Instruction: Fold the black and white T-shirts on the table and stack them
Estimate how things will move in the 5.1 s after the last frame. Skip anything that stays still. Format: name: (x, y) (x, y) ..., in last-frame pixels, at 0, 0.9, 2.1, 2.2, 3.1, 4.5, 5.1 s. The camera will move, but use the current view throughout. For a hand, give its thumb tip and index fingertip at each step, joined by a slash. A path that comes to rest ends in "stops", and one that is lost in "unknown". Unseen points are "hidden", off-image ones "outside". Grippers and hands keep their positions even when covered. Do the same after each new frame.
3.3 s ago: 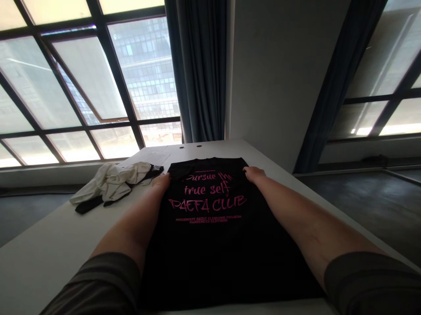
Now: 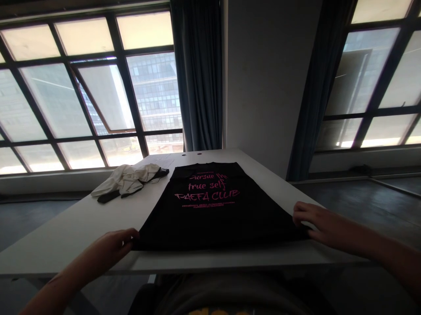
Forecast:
left hand: (132, 244)/(137, 241) (212, 196)/(211, 190) (189, 192)/(187, 188) (189, 192)/(186, 188) (201, 202)/(206, 200) (231, 236)/(239, 231) (198, 190)/(198, 194)
right hand: (305, 232)/(300, 231) (214, 193)/(216, 186) (234, 186)/(237, 181) (233, 186)/(236, 181) (217, 204)/(212, 205) (223, 193)/(223, 187) (211, 209)/(204, 197)

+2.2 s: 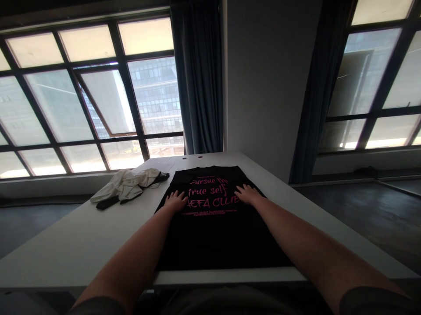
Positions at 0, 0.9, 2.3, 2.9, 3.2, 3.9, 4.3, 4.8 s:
left hand: (189, 198)/(187, 193) (202, 209)/(207, 207) (232, 247)/(241, 242) (198, 196)/(198, 201) (192, 197)/(191, 197) (198, 201)/(194, 197) stops
right hand: (235, 192)/(238, 186) (218, 212)/(212, 212) (224, 199)/(224, 192) (212, 217)/(205, 204) (209, 228)/(200, 211) (217, 260)/(198, 242) (235, 201)/(237, 190) (242, 202)/(245, 192)

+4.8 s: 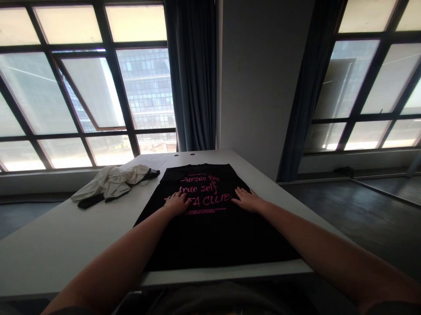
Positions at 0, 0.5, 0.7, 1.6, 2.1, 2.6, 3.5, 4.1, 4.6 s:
left hand: (190, 200)/(186, 194) (191, 201)/(187, 194) (191, 201)/(187, 194) (178, 183)/(175, 177) (175, 185)/(175, 181) (173, 187)/(173, 184) unknown

